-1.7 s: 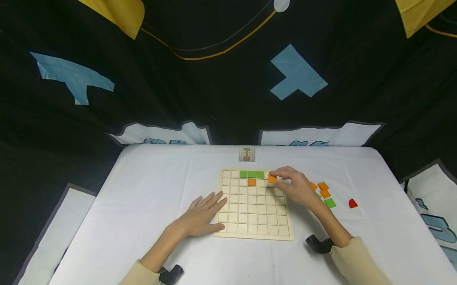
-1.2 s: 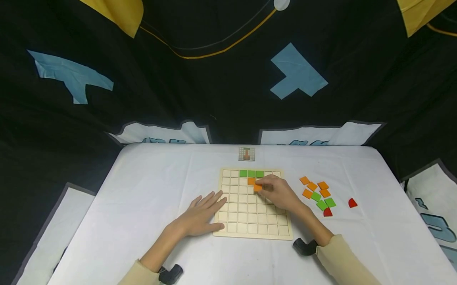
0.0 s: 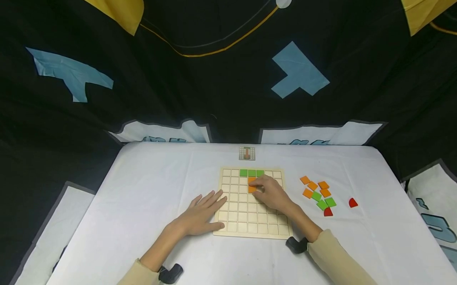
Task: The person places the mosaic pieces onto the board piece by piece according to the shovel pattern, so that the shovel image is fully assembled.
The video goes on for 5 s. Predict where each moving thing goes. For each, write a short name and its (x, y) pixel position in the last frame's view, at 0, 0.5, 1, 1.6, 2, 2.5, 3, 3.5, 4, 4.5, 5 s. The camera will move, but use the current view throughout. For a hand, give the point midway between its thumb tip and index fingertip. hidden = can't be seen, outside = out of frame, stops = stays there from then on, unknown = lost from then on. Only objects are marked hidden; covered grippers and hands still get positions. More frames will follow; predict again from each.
orange square tile: (305, 180) (305, 180) (305, 180) (305, 180) (306, 180) (305, 180) (297, 181) (272, 189) (256, 198) (254, 199) (252, 198)
right hand: (245, 188) (245, 188) (252, 185) (290, 177) (299, 180) (300, 180) (291, 180) (266, 189) (251, 197) stops

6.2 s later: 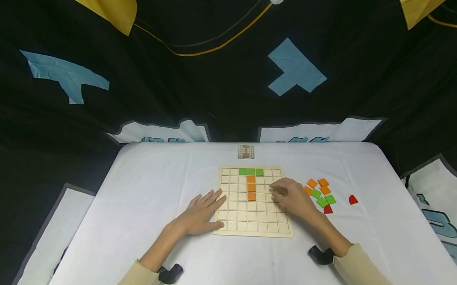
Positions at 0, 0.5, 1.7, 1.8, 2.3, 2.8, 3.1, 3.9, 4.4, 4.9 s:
orange square tile: (308, 191) hidden (306, 190) (305, 190) (297, 189) (272, 196) (260, 201) (253, 206) stops
right hand: (266, 190) (296, 186) (301, 190) (300, 190) (291, 188) (265, 195) (253, 200) (246, 205) stops

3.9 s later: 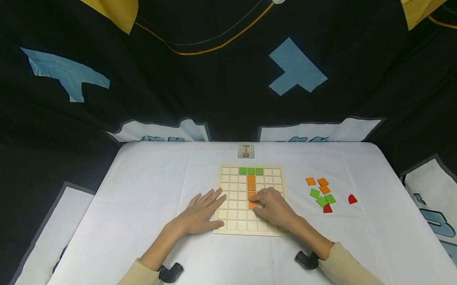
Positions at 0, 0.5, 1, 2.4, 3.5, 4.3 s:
right hand: (246, 204) (245, 204) (245, 204) (283, 187) (305, 181) (298, 183)

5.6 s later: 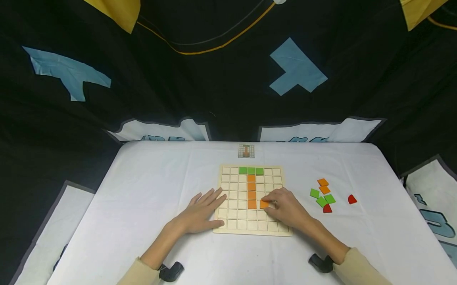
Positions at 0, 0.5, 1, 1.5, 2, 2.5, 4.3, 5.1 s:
orange square tile: (323, 182) (323, 182) (323, 182) (323, 182) (323, 182) (323, 182) (282, 188) (252, 201)
right hand: (258, 203) (256, 204) (255, 204) (256, 203) (281, 191) (310, 180) (275, 187) (244, 200)

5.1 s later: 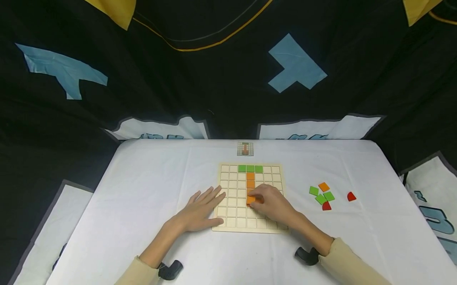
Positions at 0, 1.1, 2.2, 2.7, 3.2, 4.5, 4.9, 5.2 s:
orange square tile: (251, 199) (245, 202) stops
orange square tile: (324, 187) (324, 187) (324, 187) (324, 187) (324, 187) (324, 187) (320, 184) (304, 185)
right hand: (244, 198) (237, 201) (235, 201) (251, 193) (285, 184) (316, 186) (312, 184) (297, 184)

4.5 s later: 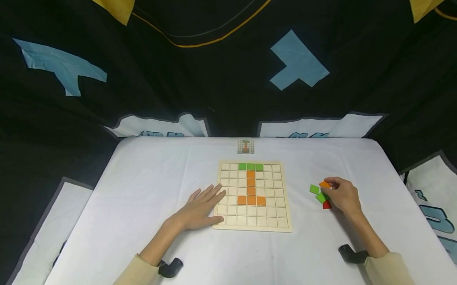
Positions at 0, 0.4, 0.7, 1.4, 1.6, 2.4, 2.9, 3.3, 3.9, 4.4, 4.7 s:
orange square tile: (325, 185) (321, 183) (305, 184) (265, 199) (260, 204) (256, 210) (252, 211) stops
right hand: (317, 184) (312, 182) (298, 183) (257, 198) (252, 203) (249, 210) (245, 210) (246, 207) (280, 192) (304, 188) (305, 187)

